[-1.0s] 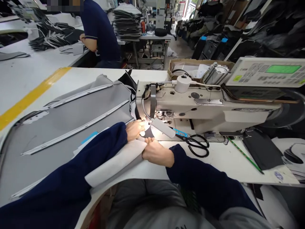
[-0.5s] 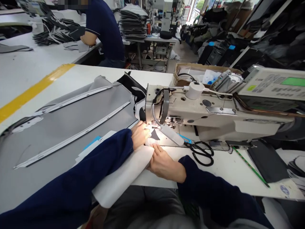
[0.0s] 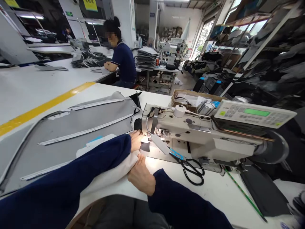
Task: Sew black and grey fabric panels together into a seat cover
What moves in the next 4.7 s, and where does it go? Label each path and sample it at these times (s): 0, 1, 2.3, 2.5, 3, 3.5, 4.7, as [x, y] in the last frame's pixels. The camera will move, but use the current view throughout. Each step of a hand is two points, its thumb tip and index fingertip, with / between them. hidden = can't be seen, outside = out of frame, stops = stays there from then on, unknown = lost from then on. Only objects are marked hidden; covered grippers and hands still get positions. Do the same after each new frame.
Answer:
grey and black fabric seat cover: [79, 137] [78, 133] [87, 133] [89, 133] [89, 133] [85, 132] [62, 136]
left hand: [139, 142]/[142, 140] [138, 144]/[142, 143] [143, 147]/[141, 150] [143, 148]/[142, 149] [145, 147]/[143, 148] [145, 145]/[146, 145] [102, 119]/[105, 122]
right hand: [132, 168]/[133, 160] [134, 170]/[134, 158] [141, 164]/[139, 162] [139, 163]/[139, 158] [133, 163]/[132, 157] [134, 161]/[131, 153] [118, 112]/[119, 99]

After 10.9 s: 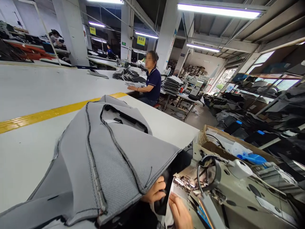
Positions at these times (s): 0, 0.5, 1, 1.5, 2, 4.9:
grey and black fabric seat cover: [107, 162] [107, 164] [102, 162] [104, 161] [121, 146] [124, 146]
left hand: [165, 196]/[159, 189] [164, 197]/[159, 190] [167, 194]/[164, 191] [166, 196]/[160, 196] [164, 191]/[165, 193] [163, 194]/[167, 197]
right hand: [175, 209]/[166, 199] [175, 213]/[166, 199] [173, 209]/[167, 202] [166, 211]/[165, 217] [167, 211]/[164, 213] [165, 223]/[164, 220]

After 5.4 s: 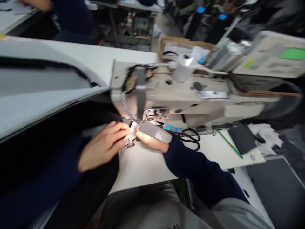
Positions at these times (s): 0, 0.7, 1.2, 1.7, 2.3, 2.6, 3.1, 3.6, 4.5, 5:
grey and black fabric seat cover: [52, 118] [29, 110] outside [9, 156] outside [12, 149] [13, 147] [27, 158] [14, 154] [20, 153]
left hand: [130, 140]/[133, 136] [131, 138]/[131, 139] [134, 145]/[137, 136] [131, 147]/[131, 135] [130, 146]/[134, 135] [130, 135]/[132, 134] [126, 139]/[125, 141] [134, 140]/[131, 138] [133, 144]/[131, 137] [131, 143]/[132, 136]

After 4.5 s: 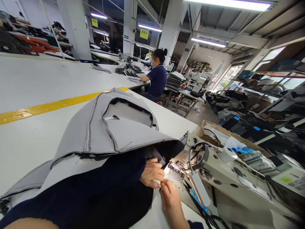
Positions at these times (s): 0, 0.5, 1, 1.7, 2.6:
grey and black fabric seat cover: [105, 143] [107, 144] [109, 135] [124, 133] [119, 141]
left hand: [160, 190]/[159, 181] [160, 187]/[160, 181] [159, 190]/[159, 181] [161, 184]/[162, 176] [164, 172]/[163, 168]
right hand: [163, 190]/[159, 184] [166, 191]/[159, 186] [153, 202]/[157, 186] [153, 194]/[158, 183] [158, 189]/[164, 172]

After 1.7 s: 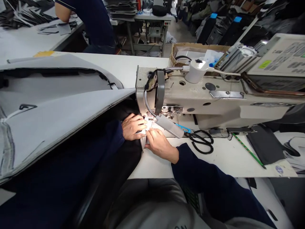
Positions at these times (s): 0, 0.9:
grey and black fabric seat cover: [60, 118] [63, 129]
left hand: [145, 136]/[147, 128] [145, 125]/[145, 122]
right hand: [142, 146]/[145, 136] [146, 140]/[146, 125]

